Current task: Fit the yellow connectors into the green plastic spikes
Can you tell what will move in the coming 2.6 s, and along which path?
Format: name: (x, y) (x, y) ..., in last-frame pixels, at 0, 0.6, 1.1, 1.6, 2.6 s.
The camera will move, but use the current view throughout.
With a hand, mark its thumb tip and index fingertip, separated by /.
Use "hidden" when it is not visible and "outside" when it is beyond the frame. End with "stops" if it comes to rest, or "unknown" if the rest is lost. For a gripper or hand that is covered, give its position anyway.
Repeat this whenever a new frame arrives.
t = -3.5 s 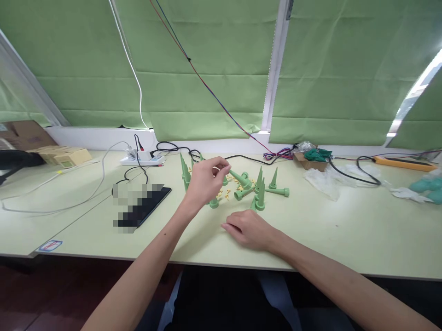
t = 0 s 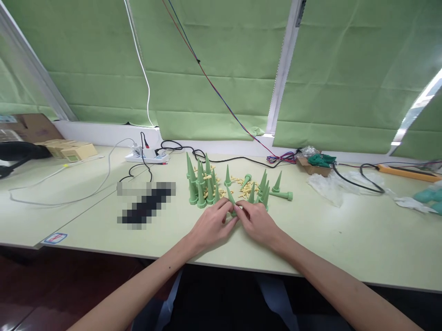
green plastic spike: (232, 202) (225, 202) (226, 201) (226, 205) (223, 199)
left hand: (235, 216)/(231, 220) (230, 209)/(224, 211) (229, 207)/(222, 214) (231, 209)/(222, 216) (231, 203)/(220, 211)
right hand: (236, 207)/(235, 214) (241, 198)/(236, 200) (239, 193)/(231, 195) (237, 185)/(232, 186) (242, 186)/(233, 187)

